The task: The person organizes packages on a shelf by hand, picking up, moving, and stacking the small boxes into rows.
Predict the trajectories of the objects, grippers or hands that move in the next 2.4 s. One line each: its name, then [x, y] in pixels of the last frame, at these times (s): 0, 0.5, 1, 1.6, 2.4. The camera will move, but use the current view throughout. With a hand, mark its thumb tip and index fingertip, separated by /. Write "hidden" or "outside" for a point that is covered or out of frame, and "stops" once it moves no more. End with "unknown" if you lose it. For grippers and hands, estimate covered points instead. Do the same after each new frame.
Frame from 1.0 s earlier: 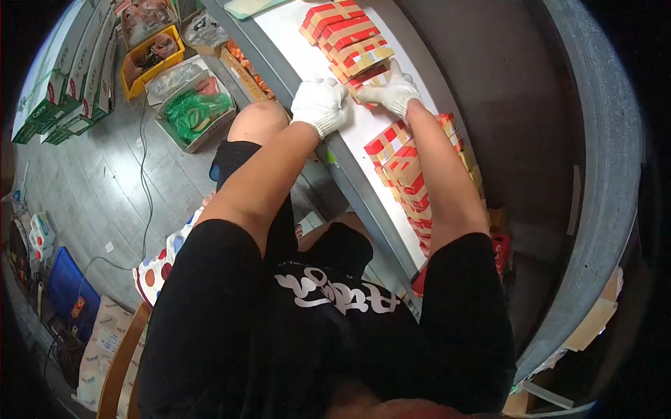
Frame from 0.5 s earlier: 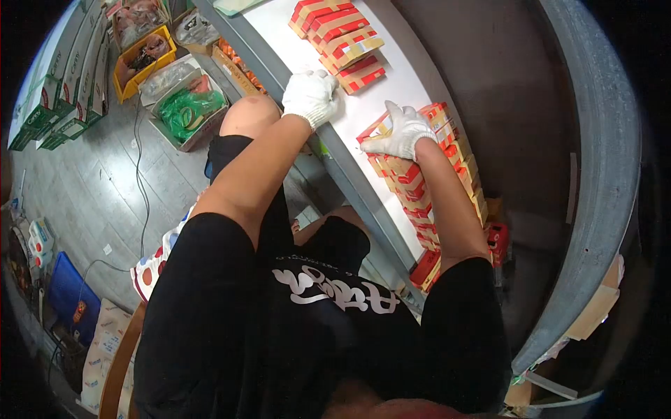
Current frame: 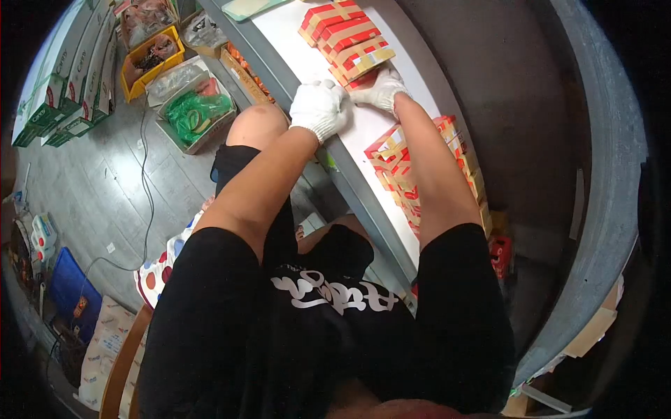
red box with tan tape: [366, 82] [398, 118] [399, 138] stops
left hand: [344, 103]/[340, 98] [344, 102]/[340, 97] [376, 115]/[369, 100] [416, 130]/[408, 117] [386, 72]/[390, 50]
right hand: [349, 97]/[384, 60] [383, 135]/[407, 91] [390, 177]/[407, 159] [366, 220]/[369, 194] [368, 223]/[372, 199]

